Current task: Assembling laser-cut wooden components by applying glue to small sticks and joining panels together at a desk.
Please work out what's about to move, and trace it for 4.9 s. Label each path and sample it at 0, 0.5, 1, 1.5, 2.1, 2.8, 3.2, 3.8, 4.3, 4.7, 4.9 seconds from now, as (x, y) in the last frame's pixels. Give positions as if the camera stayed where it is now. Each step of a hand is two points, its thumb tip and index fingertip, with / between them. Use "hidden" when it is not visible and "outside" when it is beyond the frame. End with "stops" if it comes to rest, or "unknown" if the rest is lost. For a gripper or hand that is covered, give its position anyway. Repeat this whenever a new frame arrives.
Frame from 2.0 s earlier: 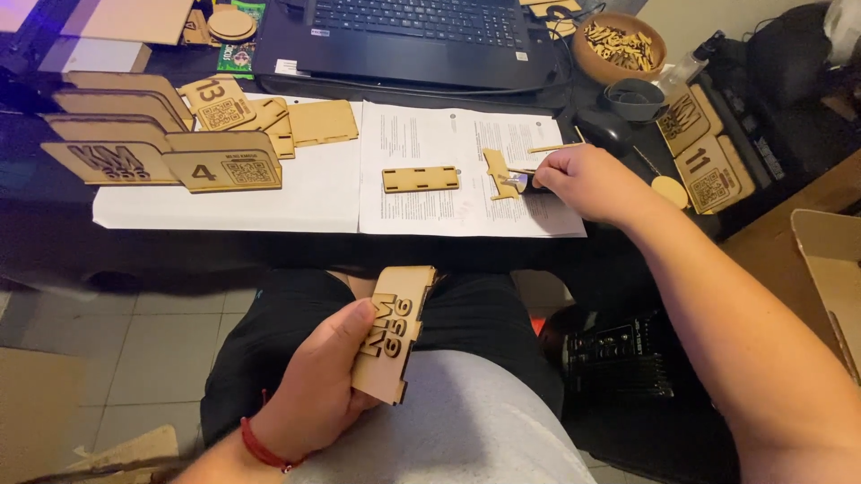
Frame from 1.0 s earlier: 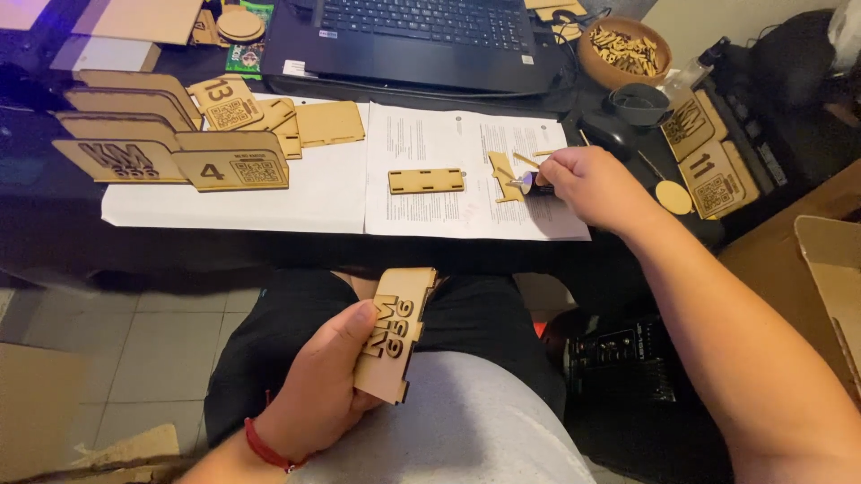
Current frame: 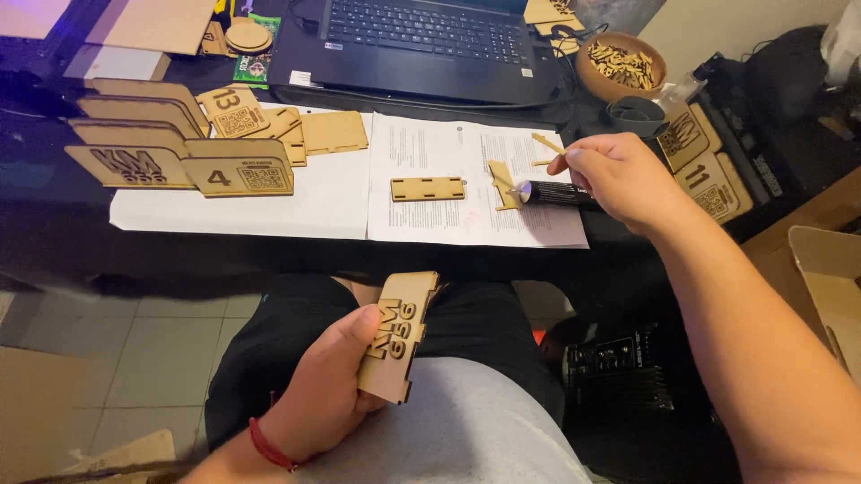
wooden panel with KM 656 lettering: (398, 335) (397, 333) (394, 335) (395, 334) (403, 344) (405, 345) (405, 347) (408, 348) (410, 352) (403, 325) (406, 325)
thin wooden glue stick: (553, 147) (564, 133) (565, 152) (595, 136) (479, 329) (455, 315) (443, 345) (449, 334) (501, 302) (531, 274) (487, 306)
left hand: (375, 309)/(403, 328) (372, 308)/(400, 328) (372, 307)/(407, 319) (375, 307)/(403, 322) (377, 311)/(410, 341) (378, 310)/(418, 335) (377, 312)/(411, 341) (380, 313)/(414, 339) (379, 319)/(409, 345) (369, 315)/(376, 345) (372, 314)/(381, 346)
right hand: (576, 155)/(553, 182) (590, 148)/(588, 164) (588, 157)/(586, 191) (610, 154)/(609, 178) (490, 339)/(470, 335) (467, 326)/(460, 329) (459, 350)/(448, 354) (461, 338)/(451, 358) (509, 318)/(490, 316) (539, 286)/(522, 286) (502, 309)/(488, 306)

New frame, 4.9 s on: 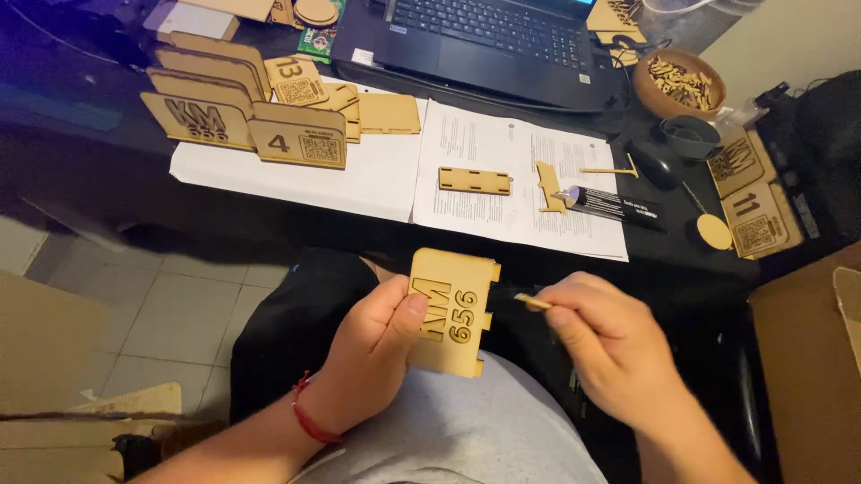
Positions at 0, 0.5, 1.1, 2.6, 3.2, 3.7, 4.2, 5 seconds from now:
wooden panel with KM 656 lettering: (451, 312) (454, 319) (444, 297) (457, 314) (463, 317) stops
thin wooden glue stick: (537, 304) (513, 349) hidden (493, 382) (505, 372) (508, 378) stops
left hand: (420, 296)/(423, 329) (420, 299)/(424, 331) (415, 288)/(414, 322) (435, 310)/(414, 341) (439, 321)/(417, 344) (442, 329)/(412, 348) stops
right hand: (554, 309)/(536, 305) (524, 340)/(503, 353) (793, 339)/(769, 333) (514, 381)/(505, 378) (520, 372)/(509, 381) (523, 379)/(508, 382) stops

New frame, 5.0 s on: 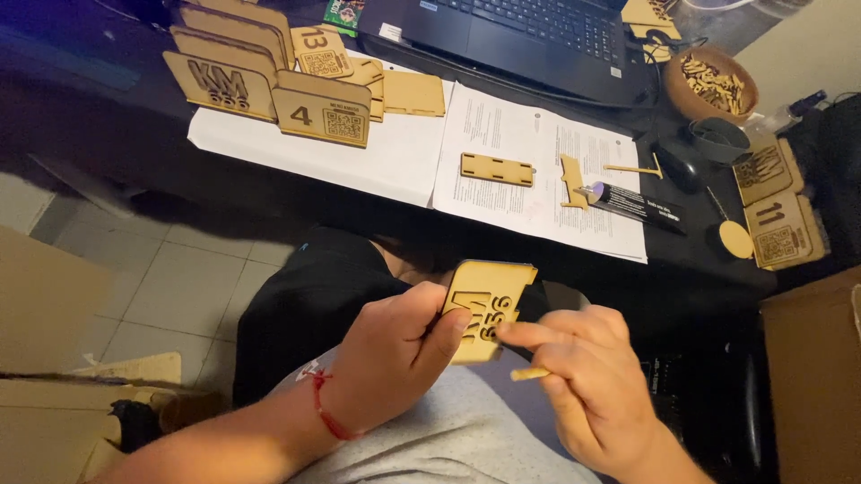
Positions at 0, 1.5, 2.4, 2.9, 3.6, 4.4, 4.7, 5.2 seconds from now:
wooden panel with KM 656 lettering: (483, 311) (473, 301) (475, 306) (479, 316) (495, 330) (488, 299) (490, 100) (530, 114)
thin wooden glue stick: (531, 372) (512, 349) (518, 337) (543, 316) (594, 286) (664, 296) (658, 239) (600, 209)
left hand: (459, 313)/(427, 335) (452, 272)/(462, 311) (452, 277)/(473, 302) (453, 284)/(484, 307) (467, 314)/(456, 334) (454, 306)/(448, 283) (455, 103)/(450, 92) (516, 107)/(493, 112)
right hand: (549, 376)/(531, 371) (527, 358)/(508, 345) (528, 349)/(528, 330) (550, 325)/(550, 314) (603, 307)/(601, 293) (679, 300)/(665, 290) (669, 250)/(651, 241) (618, 224)/(614, 221)

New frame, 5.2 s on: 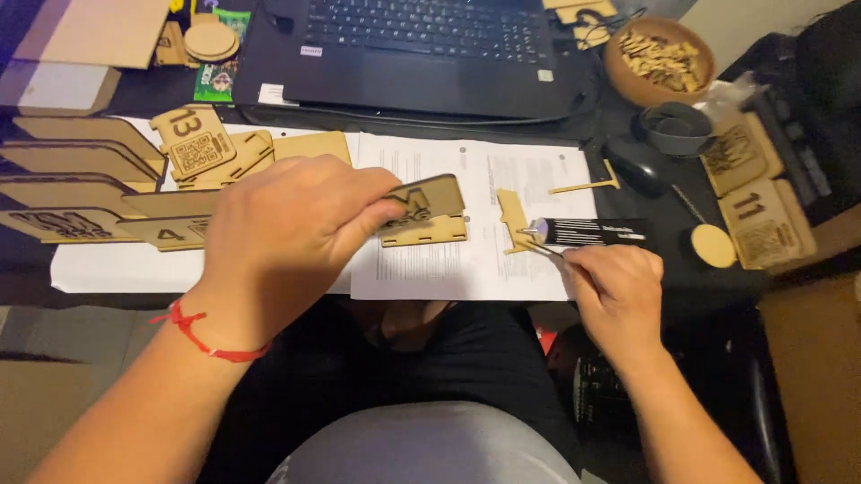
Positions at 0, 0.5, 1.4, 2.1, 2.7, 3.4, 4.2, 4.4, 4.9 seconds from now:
wooden panel with KM 656 lettering: (417, 203) (428, 189) (455, 206) (426, 221) (425, 223) (426, 225) (427, 226) stops
left hand: (394, 204)/(375, 206) (413, 186)/(407, 183) (444, 207)/(430, 200) (403, 214)/(382, 228) (404, 216)/(382, 228) (376, 226)/(386, 232) (399, 227)/(390, 232) (382, 238)/(387, 246) (376, 240)/(387, 241)
right hand: (571, 266)/(566, 264) (568, 262)/(557, 256) (488, 231)/(476, 178) (466, 221)/(455, 206) (463, 225)/(453, 212) (469, 228)/(459, 214) (457, 243)/(469, 231) stops

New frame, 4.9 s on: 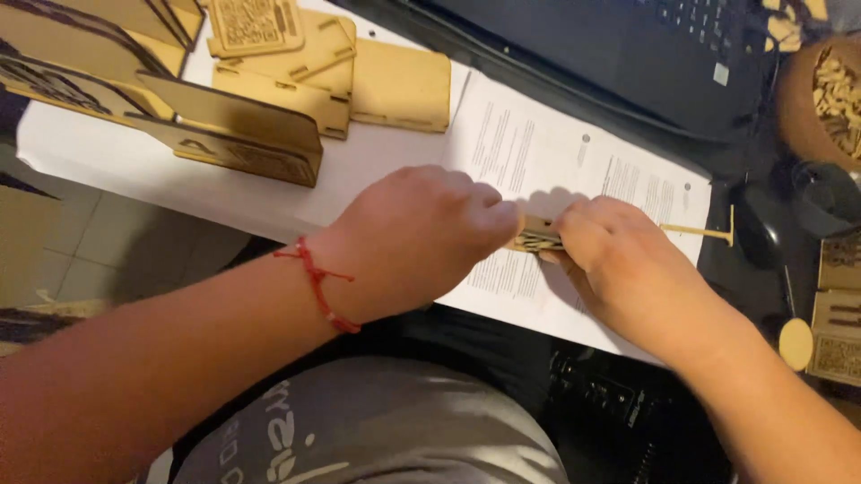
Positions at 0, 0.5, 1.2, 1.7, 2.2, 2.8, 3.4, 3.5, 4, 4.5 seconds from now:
wooden panel with 13 and QR code: (253, 21) (253, 21) (253, 21) (253, 21) (253, 21) (271, 29) (287, 36) (286, 35) (337, 5) outside
left hand: (457, 229)/(472, 237) (496, 231)/(489, 239) (546, 304)/(575, 235) (550, 441)/(547, 411) (402, 388)/(338, 380) (293, 27)/(280, 59) (283, 63)/(231, 5) (280, 60)/(235, 4) outside outside
right hand: (547, 256)/(569, 254) (548, 258)/(572, 257) (721, 359)/(661, 326) (516, 412)/(522, 377) (608, 394)/(608, 373) (571, 388)/(578, 366) (516, 405)/(511, 400) (519, 407)/(513, 404) (506, 400)/(509, 386) (554, 383)/(548, 373)

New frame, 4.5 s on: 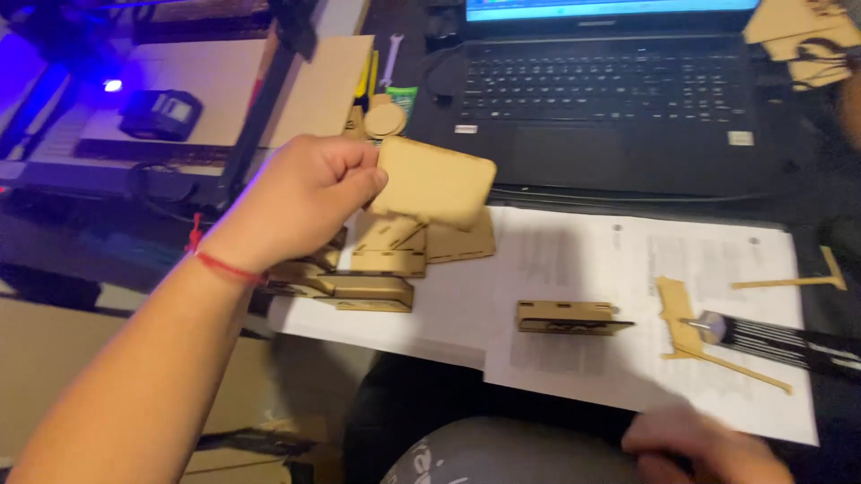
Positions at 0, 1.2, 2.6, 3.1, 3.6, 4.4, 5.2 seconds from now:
wooden panel with KM 656 lettering: (576, 325) (582, 311) (554, 266) hidden hidden (546, 263) (551, 280)
slotted wooden base strip: (565, 313) hidden (577, 281) (574, 305) (577, 307) (559, 265) (565, 284)
wooden panel with 13 and QR code: (430, 183) (627, 453) (613, 446) (647, 457) (633, 414) (631, 437) (642, 451)
left hand: (383, 178)/(357, 205) (558, 310)/(563, 302) (582, 246)/(579, 203) (605, 247)/(586, 212) (621, 249)/(620, 200) (576, 302)/(558, 203) (602, 406)/(609, 390)
right hand: (642, 457)/(632, 446) (679, 440)/(658, 432) (655, 432)/(611, 381) (697, 435)/(652, 419) (687, 409)/(656, 386) (674, 409)/(657, 414) (691, 461)/(673, 453)

